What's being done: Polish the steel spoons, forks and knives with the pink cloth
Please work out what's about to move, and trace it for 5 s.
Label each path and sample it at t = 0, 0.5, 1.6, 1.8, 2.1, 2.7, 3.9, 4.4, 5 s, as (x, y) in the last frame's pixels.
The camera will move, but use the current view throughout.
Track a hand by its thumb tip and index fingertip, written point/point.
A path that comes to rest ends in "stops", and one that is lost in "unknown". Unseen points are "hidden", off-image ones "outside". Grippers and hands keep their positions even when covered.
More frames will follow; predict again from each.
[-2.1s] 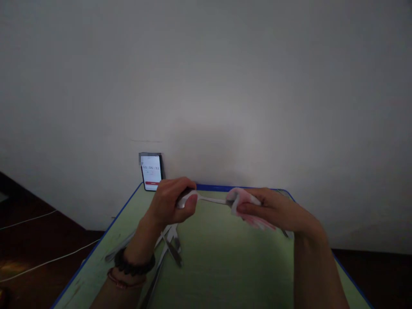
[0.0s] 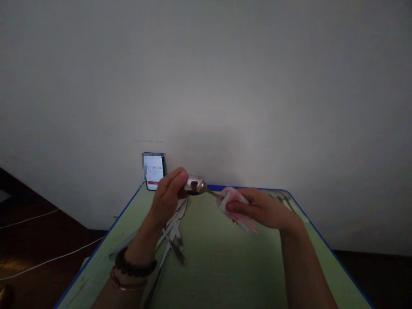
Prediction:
steel spoon: (209, 191) (210, 204) (209, 209) (207, 201) (206, 207) (204, 199) (206, 206) (203, 203) (206, 214)
pink and white cloth: (235, 206) (229, 213) (231, 217) (245, 212) (231, 217) (233, 213) (224, 216) (227, 212) (229, 229)
left hand: (190, 175)/(184, 190) (198, 190)/(184, 215) (192, 195)/(178, 222) (189, 190)/(177, 219) (190, 193)/(175, 221) (188, 183)/(191, 186) (202, 197)/(192, 214) (192, 191)/(183, 212) (194, 197)/(178, 212)
right hand: (224, 205)/(228, 213) (218, 211)/(226, 219) (224, 218)/(227, 223) (225, 215)/(228, 219) (220, 221)/(222, 222) (224, 210)/(230, 217) (219, 213)/(225, 220) (212, 211)/(218, 219) (222, 218)/(232, 230)

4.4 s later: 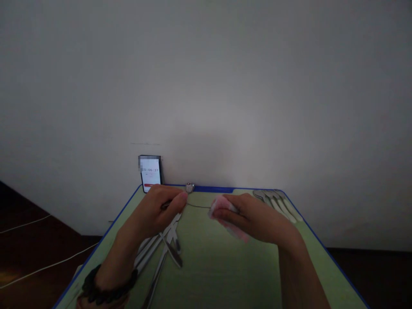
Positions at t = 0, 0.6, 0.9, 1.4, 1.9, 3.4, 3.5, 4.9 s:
steel spoon: (200, 206) (203, 217) (203, 212) (200, 208) (197, 213) (197, 214) (196, 216) (189, 198)
pink and white cloth: (224, 215) (226, 232) (233, 201) (227, 225) (216, 232) (243, 238) (240, 242) (230, 216)
left hand: (189, 195)/(180, 216) (191, 200)/(174, 215) (186, 196)/(173, 213) (181, 191)/(174, 212) (194, 195)/(180, 218) (176, 201)/(170, 216) (178, 204)/(170, 218) (175, 182)/(170, 206)
right hand: (209, 214)/(215, 222) (219, 221)/(229, 233) (225, 200)/(230, 208) (218, 218)/(229, 229) (211, 223)/(221, 230) (228, 231)/(241, 242) (227, 236)/(241, 244) (215, 209)/(230, 221)

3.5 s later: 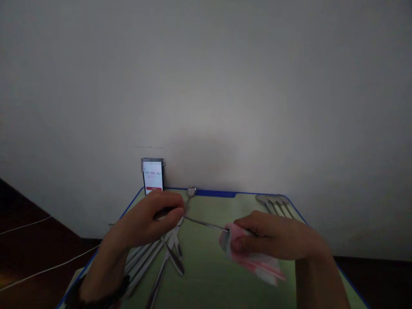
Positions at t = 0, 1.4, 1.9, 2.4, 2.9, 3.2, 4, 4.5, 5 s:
steel spoon: (200, 222) (193, 202) (194, 209) (194, 183) (196, 182) (207, 190) (217, 196) (228, 203) (236, 206)
pink and white cloth: (246, 250) (235, 223) (221, 225) (220, 213) (219, 184) (219, 186) (221, 188) (235, 189) (249, 185)
left hand: (182, 209)/(174, 224) (179, 187)/(174, 210) (181, 189)/(175, 211) (195, 182)/(198, 188) (196, 184)/(193, 198) (205, 194)/(205, 208) (214, 204)/(214, 217) (220, 209)/(220, 213) (230, 214)/(231, 227)
right hand: (232, 243)/(246, 252) (219, 215)/(234, 227) (213, 217)/(223, 228) (212, 202)/(219, 219) (231, 172)/(215, 176) (232, 173)/(220, 172) (222, 177)/(214, 181) (242, 175)/(230, 178) (258, 171)/(244, 172)

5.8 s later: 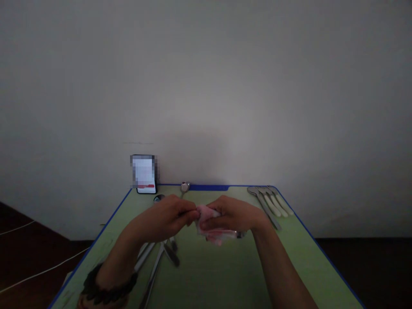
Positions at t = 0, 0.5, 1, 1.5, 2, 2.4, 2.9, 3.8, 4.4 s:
steel spoon: (203, 218) (203, 212) (200, 202) (219, 176) (211, 191) (200, 220) (204, 203) (213, 183) (197, 223)
pink and white cloth: (213, 223) (223, 214) (224, 202) (219, 176) (238, 186) (217, 230) (224, 201) (230, 175) (207, 231)
left hand: (198, 214)/(189, 226) (190, 208)/(180, 222) (186, 199)/(177, 214) (215, 194)/(215, 204) (196, 200)/(193, 214) (197, 218)/(189, 232) (188, 200)/(181, 215) (201, 192)/(199, 205) (191, 217)/(182, 231)
right hand: (203, 228)/(207, 230) (218, 217)/(226, 221) (218, 199)/(218, 204) (227, 164)/(211, 169) (230, 181)/(228, 187) (210, 235)/(215, 236) (219, 200)/(222, 207) (233, 163)/(222, 167) (196, 238)/(201, 237)

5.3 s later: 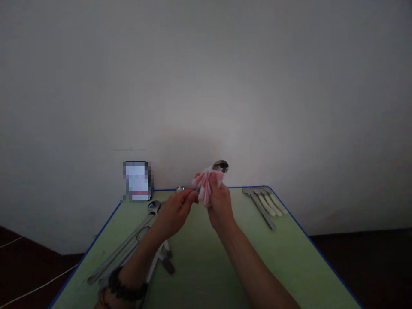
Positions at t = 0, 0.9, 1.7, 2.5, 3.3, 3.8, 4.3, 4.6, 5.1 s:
steel spoon: (204, 184) (202, 185) (203, 183) (204, 186) (192, 227) (192, 192) (202, 183) (198, 183) (186, 231)
pink and white cloth: (207, 184) (225, 174) (204, 185) (219, 178) (200, 233) (212, 187) (203, 184) (223, 173) (206, 241)
left hand: (197, 192)/(198, 203) (192, 196)/(190, 209) (194, 195)/(195, 205) (194, 196)/(193, 209) (185, 221)/(171, 237) (174, 196)/(171, 210) (196, 193)/(198, 202) (185, 192)/(189, 202) (178, 221)/(174, 236)
right hand: (209, 172)/(198, 176) (221, 166)/(214, 170) (208, 172)/(198, 176) (222, 165)/(214, 167) (189, 235)/(200, 239) (207, 184)/(206, 194) (208, 171)/(199, 173) (220, 165)/(213, 168) (200, 246)/(202, 244)

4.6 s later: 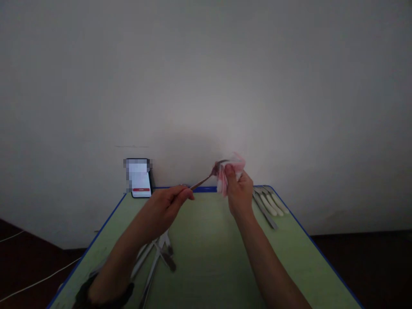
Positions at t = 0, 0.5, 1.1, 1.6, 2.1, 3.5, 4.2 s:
steel spoon: (204, 181) (191, 229) (195, 204) (210, 186) (210, 191) hidden hidden
pink and white cloth: (229, 173) (211, 239) (214, 201) (213, 182) (233, 175) (218, 175) (191, 223)
left hand: (191, 191)/(194, 201) (184, 219)/(179, 234) (183, 201)/(180, 213) (205, 192)/(205, 205) (205, 197)/(198, 214) unknown
right hand: (226, 164)/(218, 167) (206, 244)/(208, 242) (208, 201)/(210, 205) (218, 169)/(207, 172) (236, 163)/(225, 164) (219, 167)/(209, 170) (192, 229)/(195, 231)

